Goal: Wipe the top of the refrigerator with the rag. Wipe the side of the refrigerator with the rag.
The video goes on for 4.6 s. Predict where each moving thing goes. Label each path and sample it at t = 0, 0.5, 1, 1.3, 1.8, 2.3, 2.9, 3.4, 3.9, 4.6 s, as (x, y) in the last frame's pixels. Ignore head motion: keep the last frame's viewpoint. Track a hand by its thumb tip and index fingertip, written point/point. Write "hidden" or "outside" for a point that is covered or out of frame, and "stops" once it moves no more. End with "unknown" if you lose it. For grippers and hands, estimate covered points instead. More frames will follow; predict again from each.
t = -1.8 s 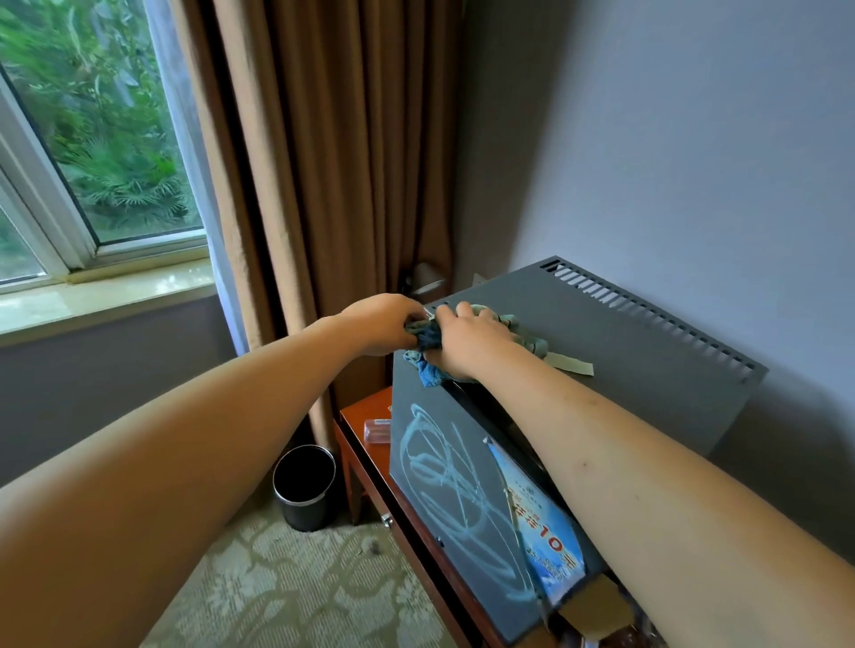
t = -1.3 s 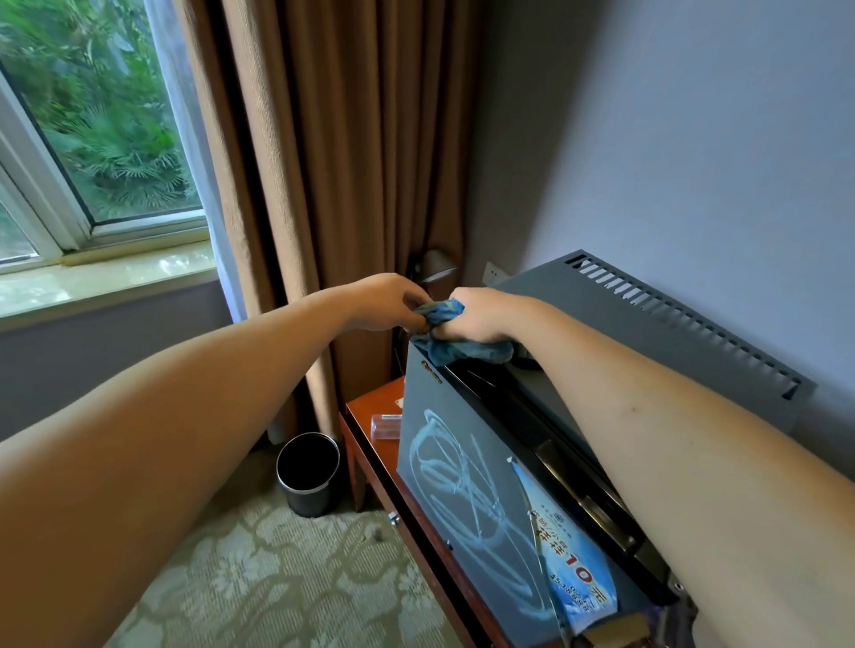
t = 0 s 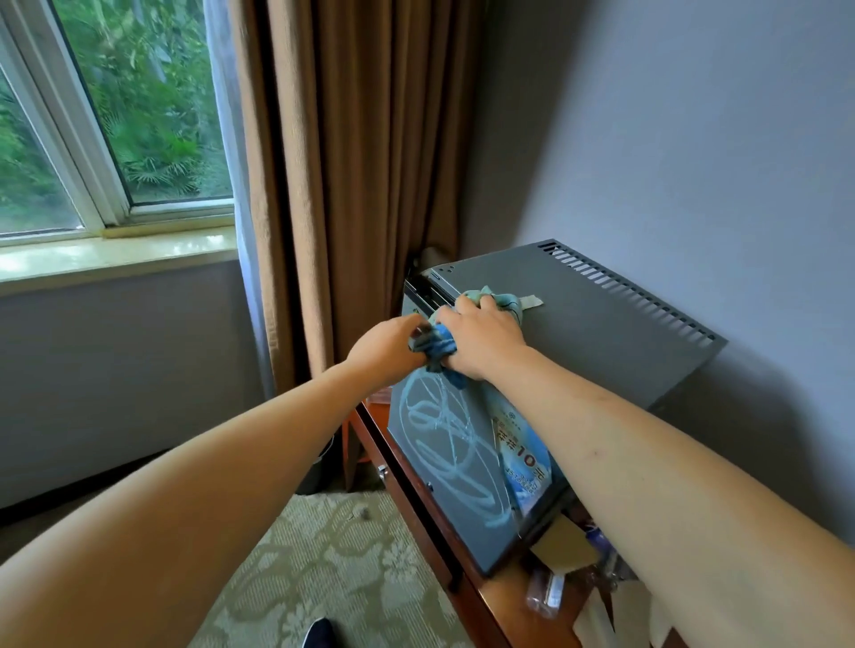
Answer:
blue-green rag: (454, 334) (434, 364) (429, 449) (462, 440) (492, 443) (511, 438) (469, 419) (470, 408) (424, 362) (451, 387)
left hand: (430, 357)/(428, 333) (404, 371)/(427, 413) (425, 409)/(439, 423) (438, 407)/(468, 413) (483, 410)/(460, 401) (511, 422)/(492, 408) (463, 387)/(453, 384) (461, 383)/(455, 375) (416, 345)/(411, 339) (451, 368)/(442, 361)
right hand: (445, 360)/(445, 325) (441, 437)/(417, 409) (412, 461)/(395, 442) (440, 395)/(430, 397) (512, 369)/(510, 368) (495, 355)/(496, 337) (477, 342)/(479, 323) (462, 330)/(475, 318) (423, 305)/(438, 276) (425, 290)/(438, 274)

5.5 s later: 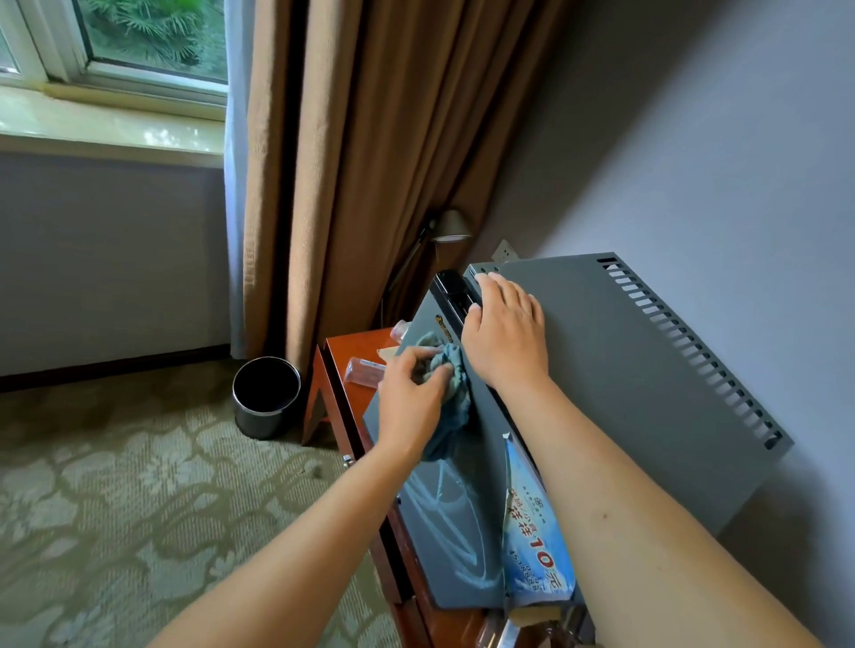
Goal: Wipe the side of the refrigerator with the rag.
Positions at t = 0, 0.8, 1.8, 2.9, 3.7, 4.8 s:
blue-green rag: (445, 391) (456, 387) (426, 400) (435, 392) (486, 470) (485, 594)
left hand: (447, 363)/(444, 350) (451, 356)/(451, 345) (424, 375)/(425, 367) (433, 360)/(433, 355) (480, 431)/(477, 428) (496, 572)/(485, 541)
right hand: (481, 305)/(485, 273) (482, 305)/(484, 272) (482, 306)/(482, 276) (482, 306)/(481, 274) (500, 344)/(513, 307) (514, 416)/(529, 369)

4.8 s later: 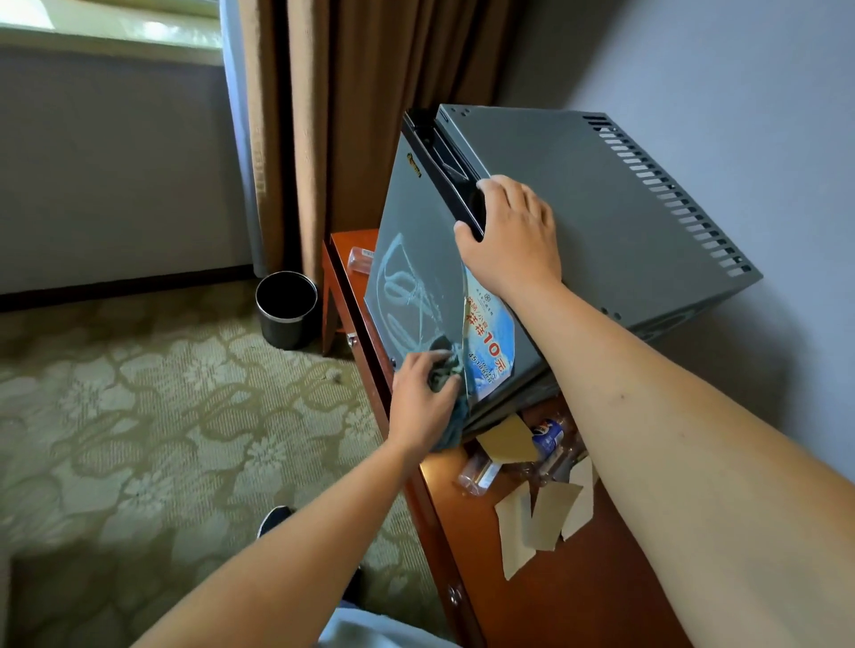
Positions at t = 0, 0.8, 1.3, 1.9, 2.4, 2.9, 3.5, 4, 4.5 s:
blue-green rag: (449, 394) (451, 402) (439, 345) (444, 354) (444, 358) (442, 420) (442, 405) (440, 428) (434, 378)
left hand: (458, 376)/(451, 355) (457, 392)/(454, 373) (441, 326)/(434, 312) (444, 332)/(439, 318) (446, 336)/(440, 322) (440, 392)/(438, 379) (439, 376)/(436, 366) (440, 397)/(435, 388) (429, 349)/(425, 340)
right hand: (466, 220)/(485, 184) (468, 220)/(485, 182) (468, 222)/(486, 183) (466, 223)/(486, 184) (467, 225)/(485, 185) (468, 225)/(484, 188) (467, 225)/(483, 188) (455, 258)/(432, 203) (456, 263)/(431, 219)

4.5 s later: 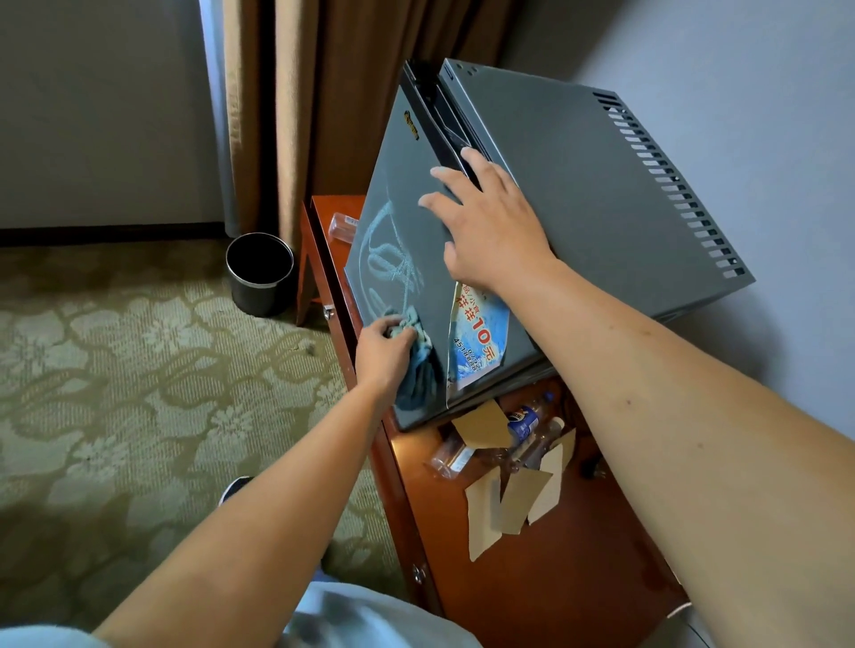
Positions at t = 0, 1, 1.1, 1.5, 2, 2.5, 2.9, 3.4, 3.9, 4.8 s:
blue-green rag: (415, 361) (413, 379) (415, 333) (416, 390) (413, 352) (412, 279) (407, 336) (406, 356) (394, 250) (393, 297)
left hand: (413, 329)/(409, 320) (409, 349)/(408, 340) (410, 304)/(406, 293) (412, 358)/(410, 348) (410, 320)/(407, 314) (409, 242)/(408, 236) (403, 299)/(400, 297) (403, 320)/(401, 321) (393, 215)/(391, 213) (390, 262)/(390, 262)
right hand: (451, 241)/(427, 189) (448, 240)/(435, 200) (449, 239)/(436, 198) (451, 239)/(437, 200) (451, 238)/(438, 204) (452, 237)/(438, 203) (449, 238)/(437, 205) (440, 225)/(423, 184) (405, 169)/(391, 134) (411, 152)/(397, 112)

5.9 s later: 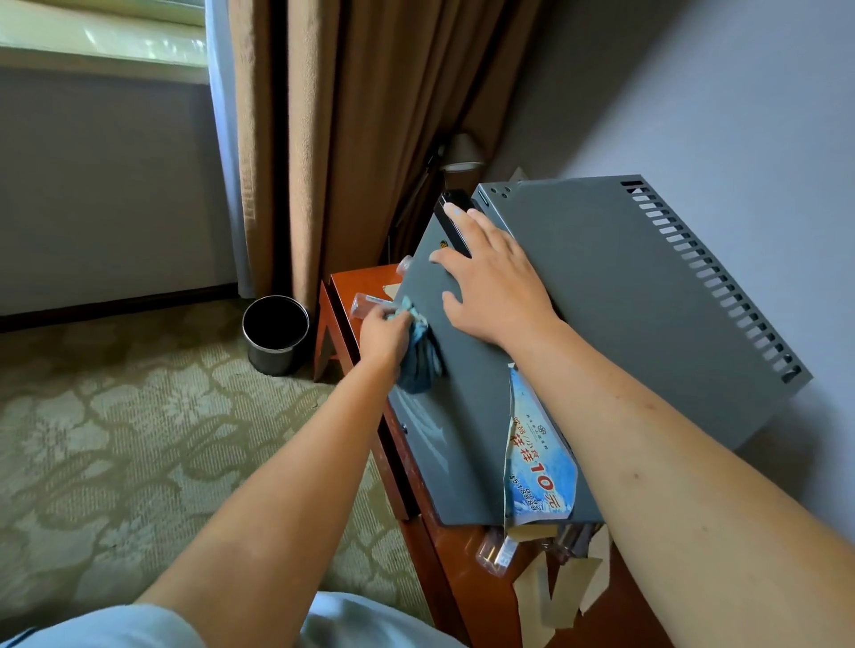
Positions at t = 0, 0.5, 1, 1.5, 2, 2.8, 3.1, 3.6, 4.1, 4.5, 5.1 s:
blue-green rag: (417, 347) (421, 314) (419, 380) (409, 409) (393, 340) (392, 381) (381, 334) (392, 394) (386, 397) (372, 338) (368, 352)
left hand: (409, 311)/(409, 310) (414, 277)/(412, 273) (414, 347)/(413, 348) (411, 377)/(413, 380) (401, 319)/(402, 316) (404, 363)/(402, 361) (393, 318)/(397, 316) (401, 383)/(404, 379) (397, 382)/(394, 377) (380, 328)/(382, 323) (380, 337)/(378, 336)
right hand: (450, 290)/(437, 253) (455, 290)/(436, 249) (448, 312)/(428, 277) (405, 409)/(417, 384) (399, 366)/(404, 324) (403, 389)/(400, 355) (393, 342)/(390, 313) (404, 402)/(396, 367) (397, 402)/(391, 371) (387, 344)/(380, 317) (384, 363)/(377, 333)

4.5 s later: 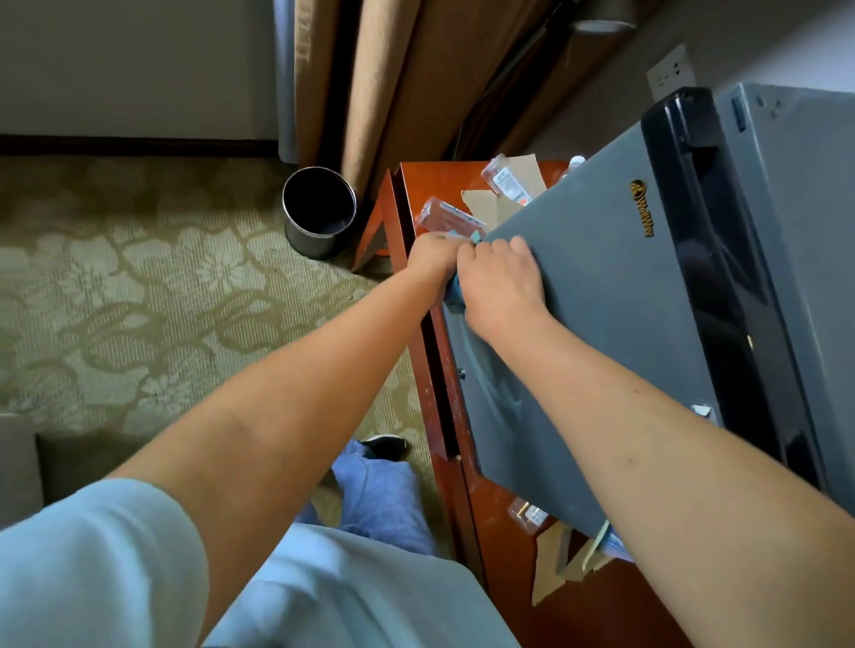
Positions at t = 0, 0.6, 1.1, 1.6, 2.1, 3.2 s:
blue-green rag: (457, 274) (445, 287) (443, 337) (437, 351) (428, 288) (443, 382)
left hand: (466, 259)/(470, 253) (462, 269)/(459, 267) (451, 316)/(455, 316) (446, 329)/(448, 328) (437, 263)/(437, 263) (460, 364)/(457, 363)
right hand: (477, 289)/(475, 250) (465, 308)/(463, 267) (462, 348)/(456, 312) (453, 360)/(448, 328) (448, 298)/(443, 262) (461, 396)/(458, 367)

